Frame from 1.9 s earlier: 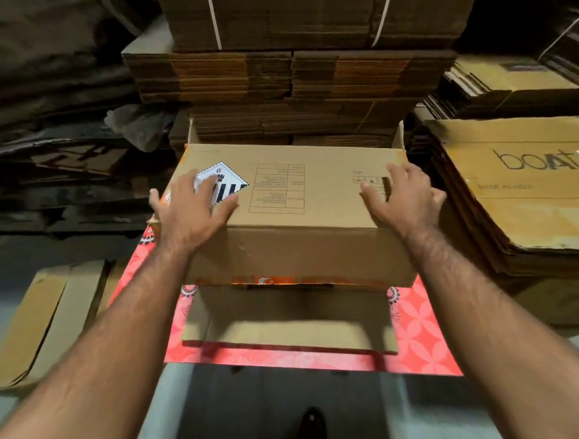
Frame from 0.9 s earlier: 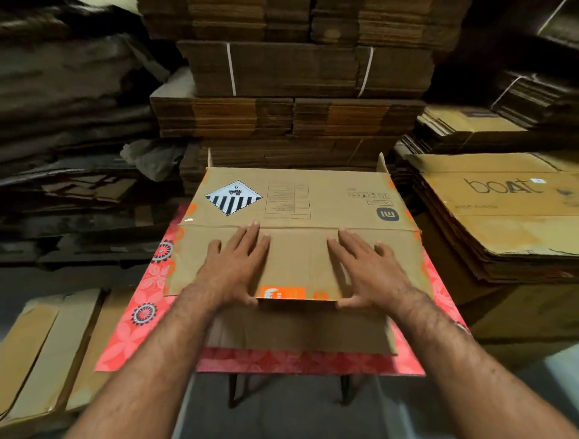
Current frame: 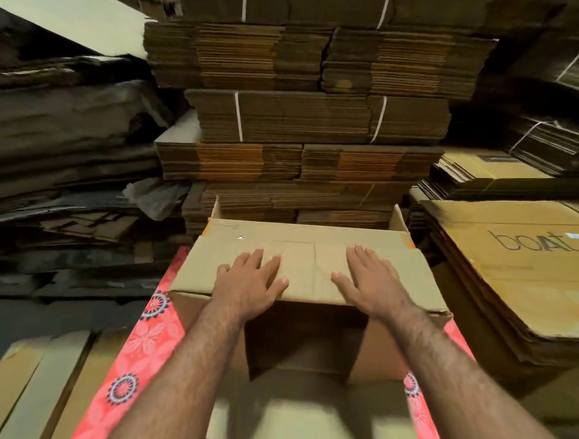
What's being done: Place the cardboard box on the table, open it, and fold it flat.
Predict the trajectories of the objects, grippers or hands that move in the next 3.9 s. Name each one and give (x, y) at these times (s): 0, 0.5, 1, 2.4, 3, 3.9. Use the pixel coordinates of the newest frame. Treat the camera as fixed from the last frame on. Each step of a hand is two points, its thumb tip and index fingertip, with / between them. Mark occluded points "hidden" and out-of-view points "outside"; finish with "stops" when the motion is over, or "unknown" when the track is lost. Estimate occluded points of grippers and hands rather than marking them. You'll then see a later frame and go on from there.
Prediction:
Mi cardboard box with hazard label and orange tape: (308, 303) (301, 309) (290, 323) (288, 318) (236, 339) (226, 334)
left hand: (286, 276)/(279, 251) (284, 277)/(277, 252) (270, 280)/(263, 252) (136, 334)/(143, 328) (80, 395)/(89, 390) (71, 416)/(64, 427)
right hand: (334, 270)/(349, 244) (366, 323)/(375, 269) (428, 350)/(431, 299) (293, 255)/(307, 233) (202, 335)/(222, 306) (186, 413)/(215, 378)

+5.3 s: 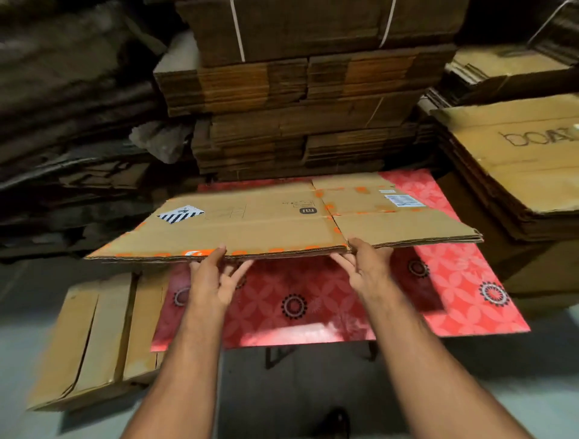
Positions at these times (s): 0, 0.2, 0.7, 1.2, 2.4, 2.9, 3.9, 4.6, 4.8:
Mi cardboard box with hazard label and orange tape: (289, 217) (286, 208) (409, 126) outside outside outside (554, 151) stops
left hand: (229, 251)/(216, 246) (219, 220)/(201, 211) (308, 147)/(281, 135) outside/(540, 89) outside/(542, 182) (571, 193)/(533, 186) (347, 290)/(330, 285) (66, 407)/(59, 409) (29, 386)/(24, 386)
right hand: (347, 244)/(364, 239) (367, 224)/(393, 216) outside outside outside outside (383, 260)/(375, 250) (118, 344)/(122, 333) (88, 332)/(91, 323)

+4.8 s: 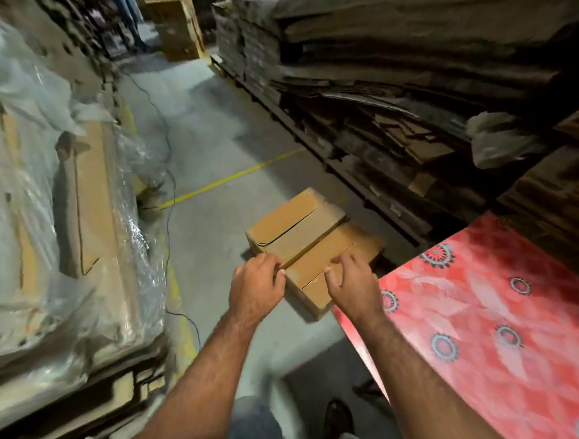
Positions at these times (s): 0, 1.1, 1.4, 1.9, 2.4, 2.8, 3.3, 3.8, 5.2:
brown Crompton ceiling fan box: (330, 262) (332, 256) (335, 251) (346, 203) (364, 130) (546, 259) outside outside outside
left hand: (282, 268)/(279, 263) (298, 273)/(289, 270) (304, 268)/(299, 261) (312, 205)/(307, 193) (298, 156)/(289, 139) (415, 251)/(406, 217) outside outside outside
right hand: (328, 270)/(333, 263) (314, 288)/(325, 300) (324, 282)/(335, 292) (335, 234)/(350, 246) (339, 180)/(374, 189) (493, 355)/(557, 392) outside outside outside

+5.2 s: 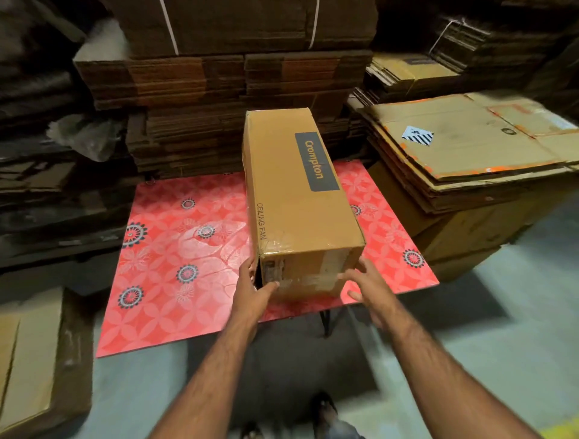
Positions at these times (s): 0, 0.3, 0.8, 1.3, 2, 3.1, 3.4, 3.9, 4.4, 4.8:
brown Crompton ceiling fan box: (299, 199) (304, 199) (290, 207) (277, 208) (276, 205) (275, 209) (281, 216) (296, 216) (302, 211) (294, 214)
left hand: (278, 284)/(257, 256) (284, 283)/(268, 256) (306, 303)/(305, 291) (285, 310)/(280, 301) (246, 186)/(226, 196) (229, 206)/(189, 186) (238, 224)/(189, 206) (233, 226)/(192, 212) (208, 215)/(204, 199) (128, 211)/(120, 194)
right hand: (335, 276)/(347, 255) (339, 278)/(344, 255) (309, 253)/(287, 221) (303, 272)/(277, 249) (298, 190)/(306, 194) (276, 205)/(283, 189) (275, 226)/(282, 213) (260, 211)/(264, 195) (262, 180)/(266, 186) (265, 195)/(270, 195)

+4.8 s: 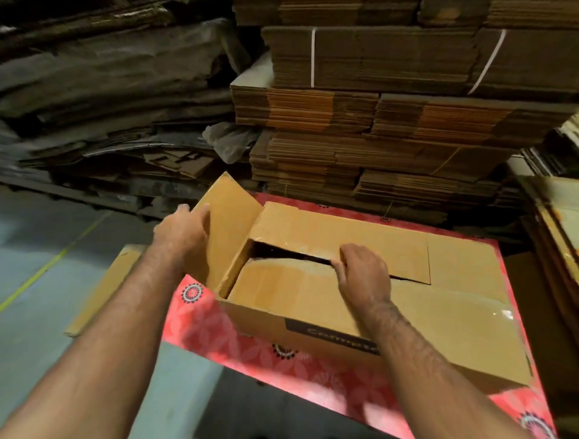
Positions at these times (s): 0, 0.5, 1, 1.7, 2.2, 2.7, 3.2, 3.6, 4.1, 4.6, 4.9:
brown Crompton ceiling fan box: (362, 294) (341, 293) (323, 304) (334, 312) (341, 309) (363, 310) (358, 291) (358, 300) (357, 301) (343, 304) (348, 341)
left hand: (202, 229)/(205, 210) (255, 212)/(251, 219) (270, 332)/(273, 306) (351, 304)/(340, 293) (365, 298)/(348, 276) (352, 295)/(340, 266) (353, 294)/(338, 265) (352, 296)/(340, 273) (330, 340)/(319, 320) (262, 302)/(266, 290) (268, 240)/(289, 221)
right hand: (337, 257)/(343, 257) (352, 241)/(361, 243) (330, 349)/(348, 335) (392, 317)/(431, 309) (477, 349)/(533, 341) (376, 310)/(394, 275) (395, 239)/(415, 203) (391, 255)/(409, 221) (377, 358)/(391, 334) (424, 358)/(442, 341) (457, 295)/(471, 273)

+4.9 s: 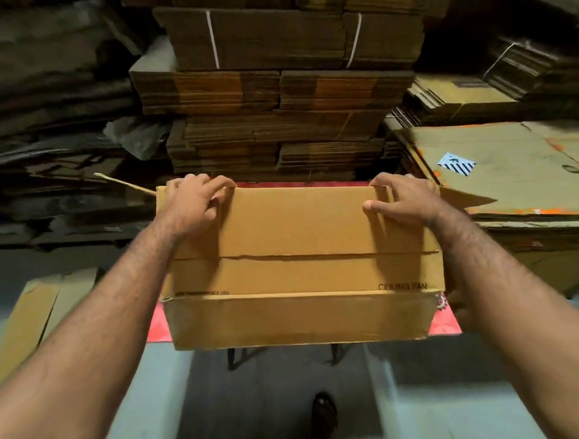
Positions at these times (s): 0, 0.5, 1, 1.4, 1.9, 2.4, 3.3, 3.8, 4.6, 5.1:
brown Crompton ceiling fan box: (300, 262) (304, 238) (308, 225) (300, 219) (297, 236) (289, 239) (306, 233) (299, 240) (304, 231) (328, 233)
left hand: (215, 200)/(230, 181) (249, 184)/(245, 173) (266, 211)/(258, 195) (261, 285)/(257, 225) (246, 290)/(258, 225) (242, 238)/(242, 226) (274, 227)/(273, 183) (252, 229)/(271, 185) (249, 227)/(263, 186) (198, 243)/(162, 193)
right hand: (365, 204)/(371, 189) (349, 178)/(358, 165) (346, 204)/(352, 184) (330, 268)/(347, 216) (338, 291)/(348, 219) (357, 243)/(355, 224) (330, 215)/(348, 179) (441, 267)/(433, 225) (316, 172)/(325, 165) (320, 156)/(326, 164)

